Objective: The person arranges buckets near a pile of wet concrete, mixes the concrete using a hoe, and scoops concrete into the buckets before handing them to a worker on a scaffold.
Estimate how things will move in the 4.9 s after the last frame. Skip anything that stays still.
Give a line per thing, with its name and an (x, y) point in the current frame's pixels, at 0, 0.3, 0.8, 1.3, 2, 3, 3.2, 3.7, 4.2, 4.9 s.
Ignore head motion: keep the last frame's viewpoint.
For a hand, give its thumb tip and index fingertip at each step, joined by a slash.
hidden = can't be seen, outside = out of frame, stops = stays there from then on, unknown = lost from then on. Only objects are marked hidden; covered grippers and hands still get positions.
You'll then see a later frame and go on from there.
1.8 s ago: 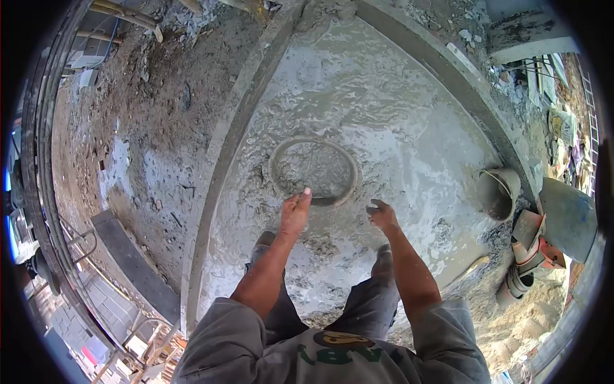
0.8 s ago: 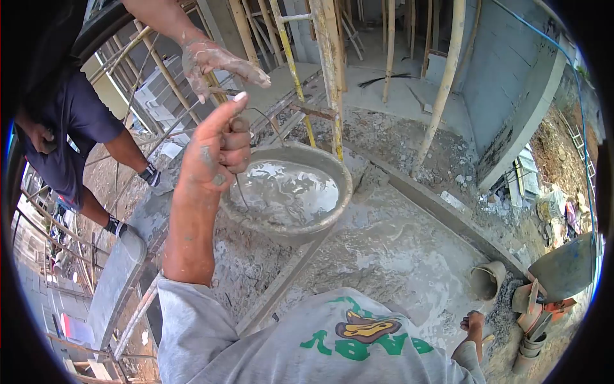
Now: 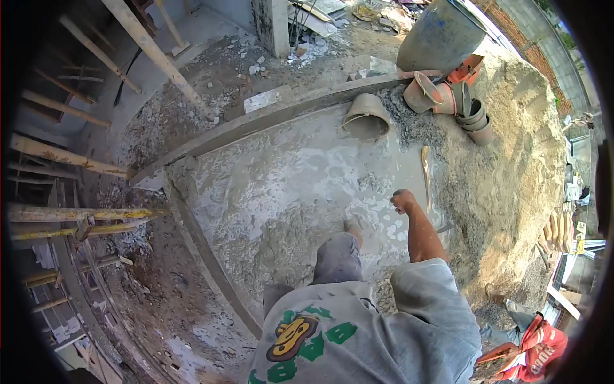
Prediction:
grey bucket with yellowish handle: (366, 117) (366, 117) (362, 124) (324, 140) (289, 198) (248, 260) (188, 334) outside hidden hidden

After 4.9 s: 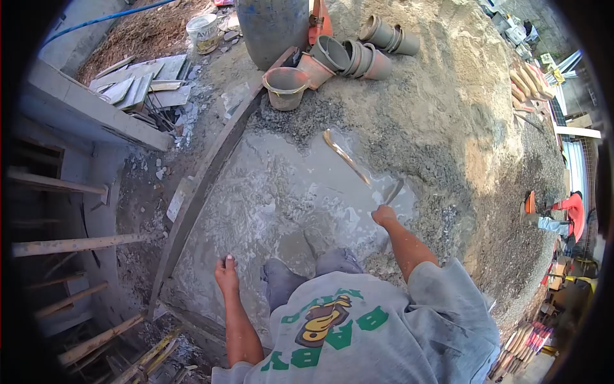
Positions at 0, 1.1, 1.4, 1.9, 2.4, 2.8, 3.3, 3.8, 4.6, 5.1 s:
hoe with wooden handle: (349, 160) (357, 174) (353, 184) (413, 224) (391, 203) stops
stack of grey buckets: (390, 36) (390, 36) (390, 36) (390, 36) (390, 36) (390, 36) (389, 45) (408, 59) (256, 161) (249, 172)
left hand: (230, 257)/(230, 255) (270, 164)/(268, 171) (295, 176)/(293, 183) (285, 120)/(283, 126) (305, 122)/(301, 127) (364, 46)/(357, 45) (385, 33)/(378, 31) (398, 37)/(392, 35) (263, 135)/(254, 150) (329, 49)/(318, 48)
right hand: (375, 215)/(378, 214) (338, 142)/(343, 140) (325, 141)/(330, 137) (450, 207)/(451, 218) (433, 170)/(444, 173) (403, 89)/(414, 92) (396, 43)/(406, 41) (418, 44)/(424, 41) (318, 94)/(315, 86) (356, 46)/(366, 37)

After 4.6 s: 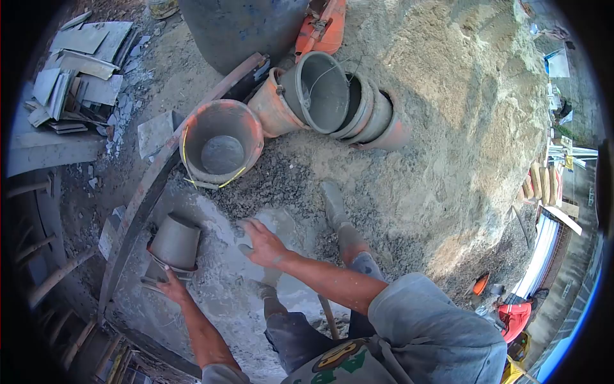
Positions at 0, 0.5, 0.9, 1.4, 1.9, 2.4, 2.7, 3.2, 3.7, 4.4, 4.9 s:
orange bucket with yellow handle: (222, 144) (222, 144) (222, 144) (222, 144) (222, 144) (200, 168) (208, 233) (176, 332) outside (206, 379) (169, 358)
grey bucket with wire handle: (318, 92) (316, 91) (300, 130) (216, 270) (212, 291) stops
stack of grey and orange buckets: (374, 114) (372, 114) (370, 135) (284, 232) (266, 252) stops
left hand: (170, 266)/(162, 277) (316, 94)/(295, 87) (268, 143)/(259, 132) (208, 294)/(195, 287) (232, 292)/(228, 291) (239, 297)/(234, 295) (192, 332)/(192, 328) (165, 353)/(161, 346) outside outside (172, 380)/(178, 380)
right hand: (248, 245)/(247, 219) (370, 103)/(396, 88) (388, 140)/(402, 121) (281, 274)/(283, 243) (291, 145)/(303, 127) (223, 172)/(227, 173) (236, 243)/(235, 247) (204, 345)/(206, 340) (186, 383)/(190, 380) outside/(227, 377) (182, 355)/(173, 345)

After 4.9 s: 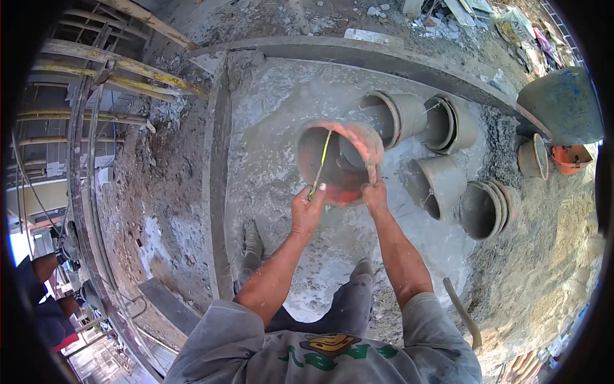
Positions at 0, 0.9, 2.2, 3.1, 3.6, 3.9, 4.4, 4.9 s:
orange bucket with yellow handle: (339, 162) (321, 148) (256, 211) (33, 252) hidden hidden hidden hidden
grey bucket with wire handle: (389, 118) (389, 118) (389, 118) (389, 118) (389, 118) (386, 123) (387, 145) (324, 119)
grey bucket with wire handle: (406, 115) (406, 115) (406, 115) (406, 115) (406, 115) (408, 117) (404, 124) (394, 132)
left hand: (323, 185)/(325, 197) (288, 197)/(289, 208) (159, 238)/(170, 238) unknown
right hand: (367, 185)/(377, 164) (324, 171)/(322, 146) (262, 238)/(268, 229) (110, 274)/(102, 256) (395, 188)/(403, 179) (391, 128)/(394, 118) (395, 153)/(402, 138) (319, 134)/(315, 113)

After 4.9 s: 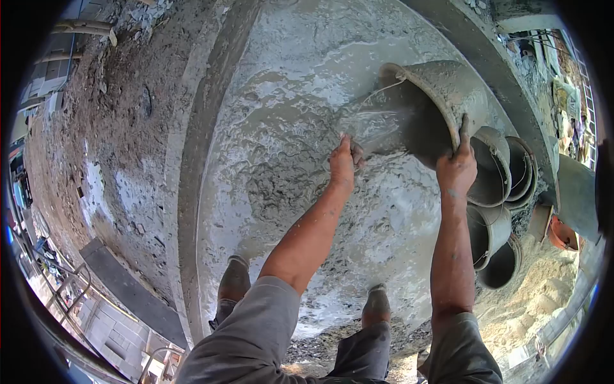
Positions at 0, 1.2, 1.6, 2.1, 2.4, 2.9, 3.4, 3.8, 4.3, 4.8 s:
grey bucket with wire handle: (432, 113) (303, 217) (304, 226) hidden hidden hidden hidden hidden hidden hidden
grey bucket with wire handle: (485, 167) (485, 167) (485, 167) (485, 167) (485, 167) (485, 167) (476, 164) (440, 170) (317, 242) (333, 237)
left hand: (343, 133)/(355, 155) (359, 290)/(348, 290) (297, 279)/(297, 289) unknown
right hand: (450, 152)/(463, 118) (346, 230)/(348, 225) (354, 274)/(356, 253) (451, 319)/(451, 307) (493, 354)/(498, 338) (460, 307)/(461, 299) (485, 192)/(500, 175) (439, 212)/(460, 187) (336, 265)/(338, 234) (375, 241)/(375, 236)

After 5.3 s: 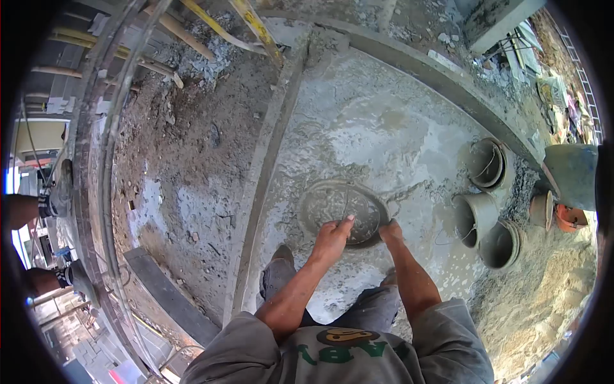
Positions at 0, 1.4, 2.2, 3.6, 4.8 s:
grey bucket with wire handle: (475, 219) (475, 219) (447, 213) (389, 212) hidden
left hand: (350, 219)/(345, 239) (424, 262)/(424, 239) (423, 225)/(419, 239) (409, 230)/(402, 232) unknown
right hand: (381, 227)/(386, 222) (468, 265)/(480, 262) (472, 202)/(477, 203) (413, 218)/(409, 220) (468, 264)/(466, 255)

